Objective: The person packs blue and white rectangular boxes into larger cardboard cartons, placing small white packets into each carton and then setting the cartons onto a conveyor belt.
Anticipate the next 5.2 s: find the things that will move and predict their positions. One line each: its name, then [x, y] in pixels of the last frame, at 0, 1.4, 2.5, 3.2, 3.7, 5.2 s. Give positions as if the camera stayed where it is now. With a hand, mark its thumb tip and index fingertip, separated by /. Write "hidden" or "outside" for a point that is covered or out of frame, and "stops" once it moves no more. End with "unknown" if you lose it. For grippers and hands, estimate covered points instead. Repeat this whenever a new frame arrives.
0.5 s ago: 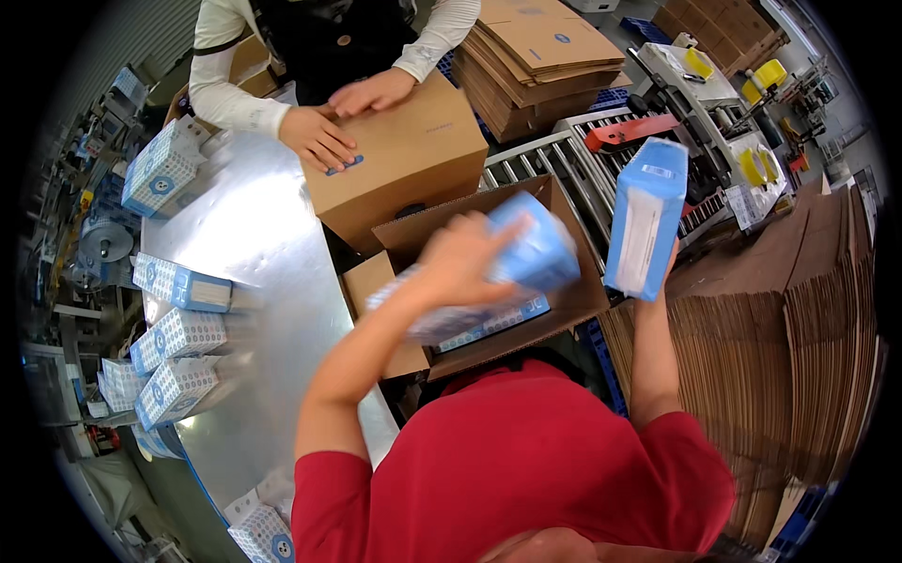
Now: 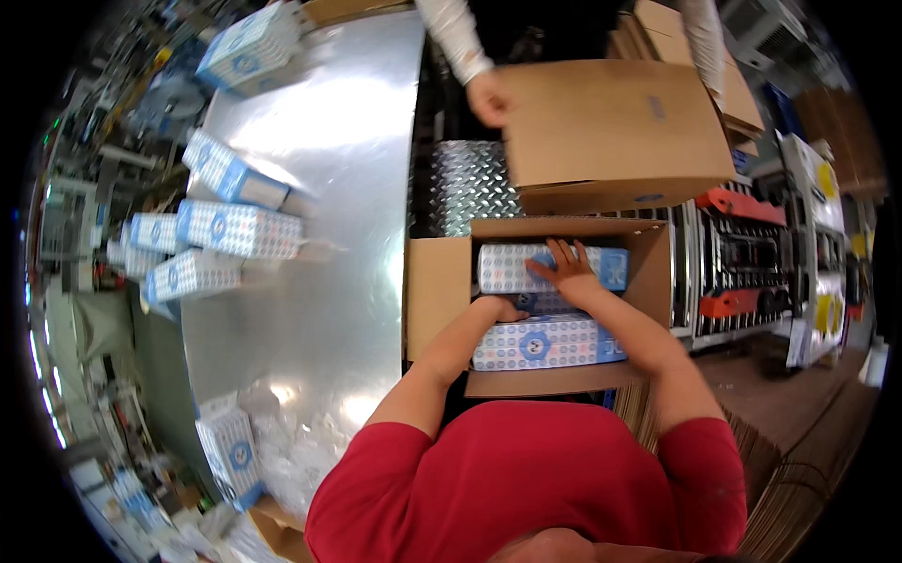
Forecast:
small white packets: hidden [281, 387] [433, 300] [408, 291] [460, 308] hidden
blue and white patterned box: [194, 274] [194, 274] [194, 274] [194, 274] [194, 274] [240, 330]
blue and white patterned box: [158, 232] [158, 232] [158, 232] [158, 232] [158, 232] [310, 356]
left hand: [522, 317]/[511, 303] [290, 397]/[264, 380] [416, 292]/[404, 274] [400, 300]/[393, 287] [438, 307]/[438, 311] [261, 344]/[242, 309]
right hand: [557, 279]/[531, 262] [415, 325]/[405, 313] [480, 288]/[476, 282] [484, 282]/[482, 282] [471, 282]/[468, 285] [342, 362]/[294, 382]

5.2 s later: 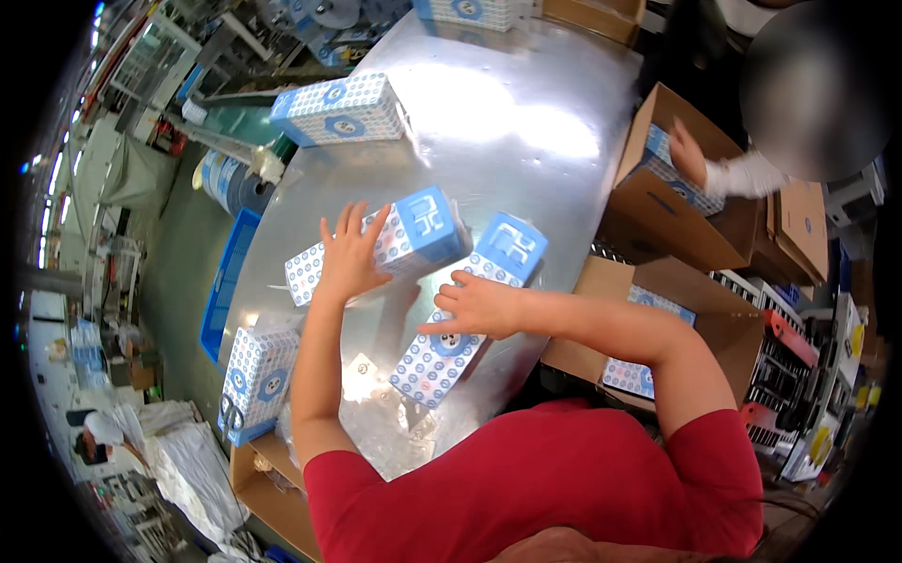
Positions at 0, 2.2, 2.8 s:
open brown cardboard carton: [660, 335] [678, 354] [673, 351]
blue and white patterned box: [378, 246] [661, 389] hidden
blue and white patterned box: [468, 310] [692, 328] hidden
left hand: [381, 273]/[385, 226] [646, 355]/[665, 330] [644, 343]/[661, 323]
right hand: [484, 329]/[425, 330] [689, 393]/[690, 362] [716, 363]/[722, 367]

